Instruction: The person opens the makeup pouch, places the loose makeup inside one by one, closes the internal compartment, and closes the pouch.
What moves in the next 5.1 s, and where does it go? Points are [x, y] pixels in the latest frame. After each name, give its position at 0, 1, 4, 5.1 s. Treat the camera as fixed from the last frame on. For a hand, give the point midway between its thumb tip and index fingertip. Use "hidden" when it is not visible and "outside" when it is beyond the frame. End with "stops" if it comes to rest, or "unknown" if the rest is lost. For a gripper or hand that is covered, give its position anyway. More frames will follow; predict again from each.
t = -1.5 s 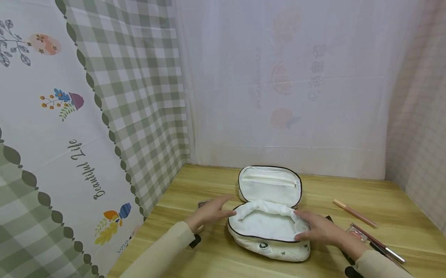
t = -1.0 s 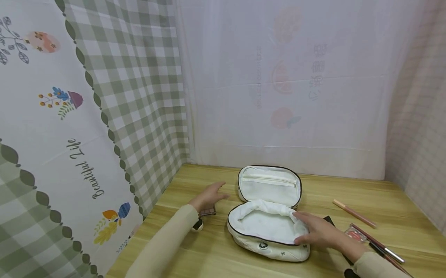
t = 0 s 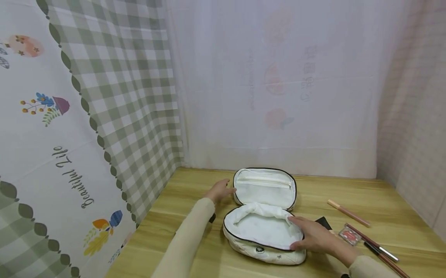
pink makeup pen with peach cap: [348, 213] [348, 213] [346, 206] [295, 185]
left hand: [237, 186] [242, 175] stops
right hand: [294, 234] [293, 236] [361, 211] [307, 187]

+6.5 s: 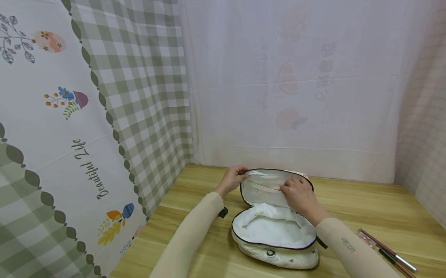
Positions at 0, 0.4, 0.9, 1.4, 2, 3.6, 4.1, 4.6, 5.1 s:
pink makeup pen with peach cap: [280, 191] [281, 204] stops
brown makeup pencil with silver cap: [387, 249] [387, 249] [387, 249] [387, 249] [387, 249] hidden hidden [381, 231] [356, 211]
right hand: [286, 192] [286, 200] [297, 197] [336, 197] [376, 209] unknown

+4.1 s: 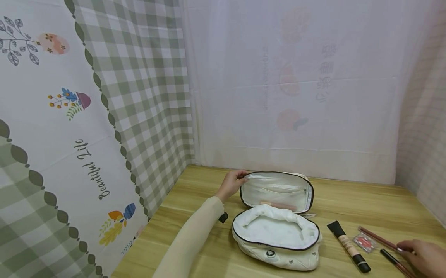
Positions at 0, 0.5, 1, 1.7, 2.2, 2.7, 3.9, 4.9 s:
brown makeup pencil with silver cap: hidden [382, 232] [357, 211] [319, 196] [300, 190] [288, 192] [282, 203] [281, 204]

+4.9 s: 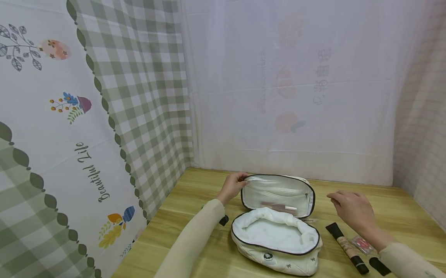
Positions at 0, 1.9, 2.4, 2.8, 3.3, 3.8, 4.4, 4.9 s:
brown makeup pencil with black cap: hidden hidden hidden hidden [363, 231] [337, 217] [315, 202] [298, 195]

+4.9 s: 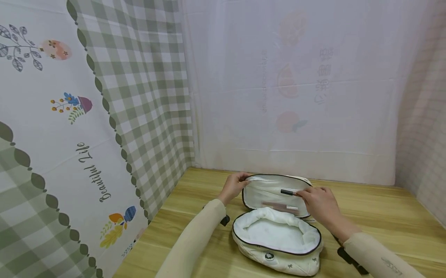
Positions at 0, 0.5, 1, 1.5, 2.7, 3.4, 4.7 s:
brown makeup pencil with black cap: [299, 195] [287, 194] [283, 203] stops
beige and black foundation tube: hidden hidden hidden hidden [348, 248] hidden [304, 218]
right hand: [304, 197] [294, 195] [290, 202] [297, 200] [353, 248] unknown

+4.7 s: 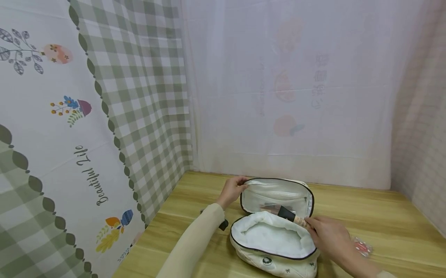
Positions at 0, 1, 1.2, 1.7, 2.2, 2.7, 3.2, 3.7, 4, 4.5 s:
beige and black foundation tube: [301, 222] [277, 230] [275, 231] stops
right hand: [311, 227] [288, 235] [286, 235] [286, 233] [286, 232] [297, 223] [337, 222] [360, 239] [362, 244] [364, 250]

